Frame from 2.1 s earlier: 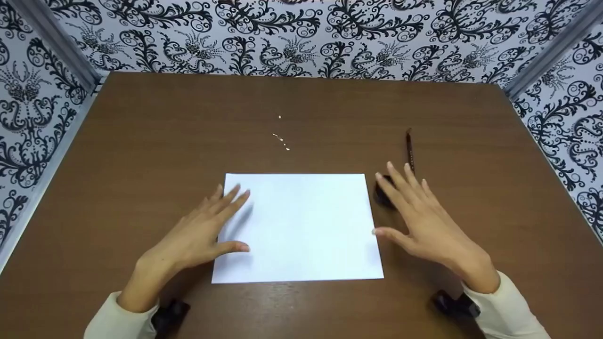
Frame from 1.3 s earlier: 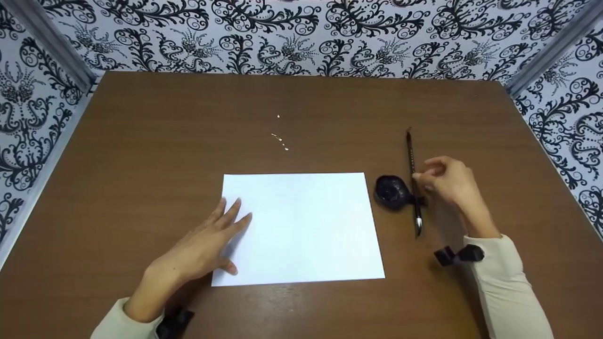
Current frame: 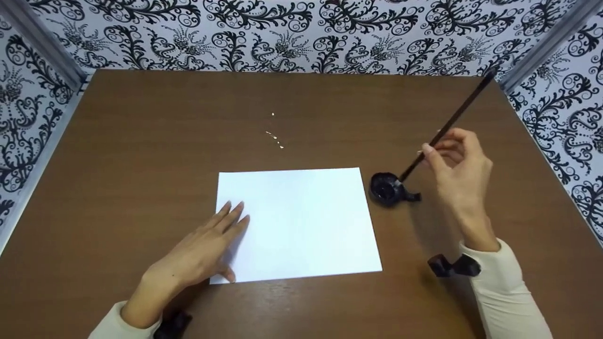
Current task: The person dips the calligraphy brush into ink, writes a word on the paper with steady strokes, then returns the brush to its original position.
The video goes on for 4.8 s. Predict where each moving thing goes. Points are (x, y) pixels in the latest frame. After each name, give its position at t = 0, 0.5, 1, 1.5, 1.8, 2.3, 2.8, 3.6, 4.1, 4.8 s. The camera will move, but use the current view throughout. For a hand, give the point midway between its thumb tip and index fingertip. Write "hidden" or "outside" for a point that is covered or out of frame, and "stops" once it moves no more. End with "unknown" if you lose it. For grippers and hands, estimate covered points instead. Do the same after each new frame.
dark calligraphy brush: (444, 130) (426, 136) (429, 135) (433, 133) (417, 125) (319, 118) (272, 132) (269, 137) (267, 140) (258, 146)
right hand: (435, 144) (418, 151) (421, 150) (424, 148) (403, 136) (312, 131) (270, 139) (267, 145) (264, 149) (254, 157)

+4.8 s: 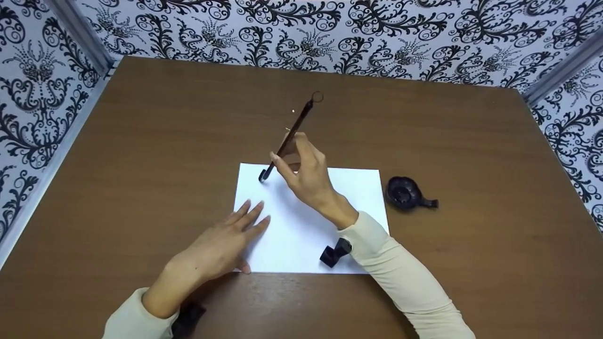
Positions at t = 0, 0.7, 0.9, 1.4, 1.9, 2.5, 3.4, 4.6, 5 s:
dark calligraphy brush: (287, 140) (276, 150) (273, 152) (291, 137) (293, 137) (291, 138) (288, 139) (294, 137) (297, 134)
right hand: (277, 152) (268, 162) (266, 164) (280, 148) (283, 146) (281, 148) (282, 152) (288, 148) (290, 146)

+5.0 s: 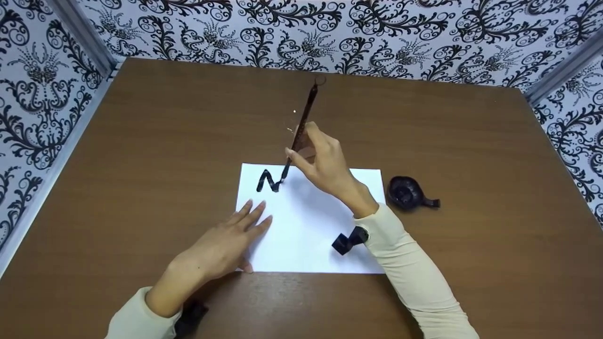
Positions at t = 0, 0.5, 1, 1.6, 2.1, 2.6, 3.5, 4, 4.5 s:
dark calligraphy brush: (299, 134) (302, 131) (304, 131) (333, 133) (327, 135) (323, 137) (319, 140) stops
right hand: (292, 146) (295, 140) (297, 138) (320, 142) (316, 143) (313, 146) (309, 150) (310, 153) (309, 156)

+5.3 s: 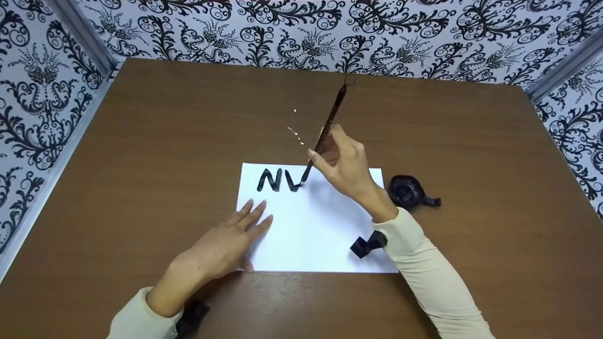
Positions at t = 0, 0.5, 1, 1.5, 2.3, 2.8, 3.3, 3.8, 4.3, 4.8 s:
dark calligraphy brush: (324, 135) (329, 131) (332, 129) (338, 126) (345, 133) (343, 133) (340, 134) (338, 136) (333, 140) (331, 141)
right hand: (316, 149) (321, 143) (323, 140) (331, 136) (335, 142) (333, 145) (331, 146) (329, 146) (327, 151) (326, 155)

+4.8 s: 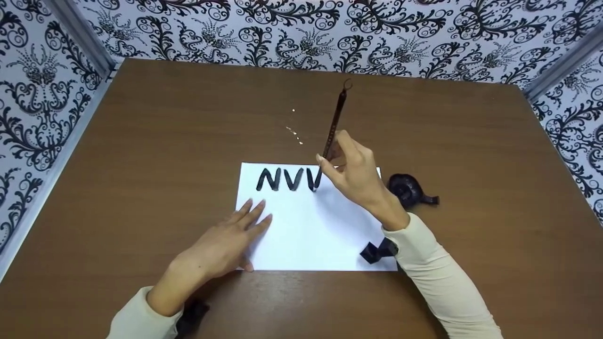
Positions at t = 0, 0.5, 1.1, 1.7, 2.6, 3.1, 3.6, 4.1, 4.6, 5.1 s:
dark calligraphy brush: (330, 140) (351, 126) (348, 129) (344, 132) (355, 124) (351, 127) (352, 127) (352, 127) (345, 132) (338, 137)
right hand: (325, 154) (342, 140) (340, 141) (339, 144) (345, 139) (343, 138) (344, 136) (347, 137) (341, 145) (333, 151)

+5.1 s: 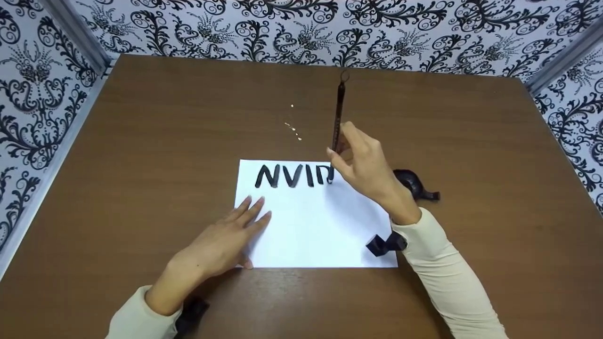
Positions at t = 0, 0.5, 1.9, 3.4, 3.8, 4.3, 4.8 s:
dark calligraphy brush: (336, 133) (329, 137) (372, 132) (363, 139) (359, 143) (355, 148) (383, 130)
right hand: (332, 147) (327, 151) (361, 142) (354, 152) (352, 157) (350, 161) (373, 143)

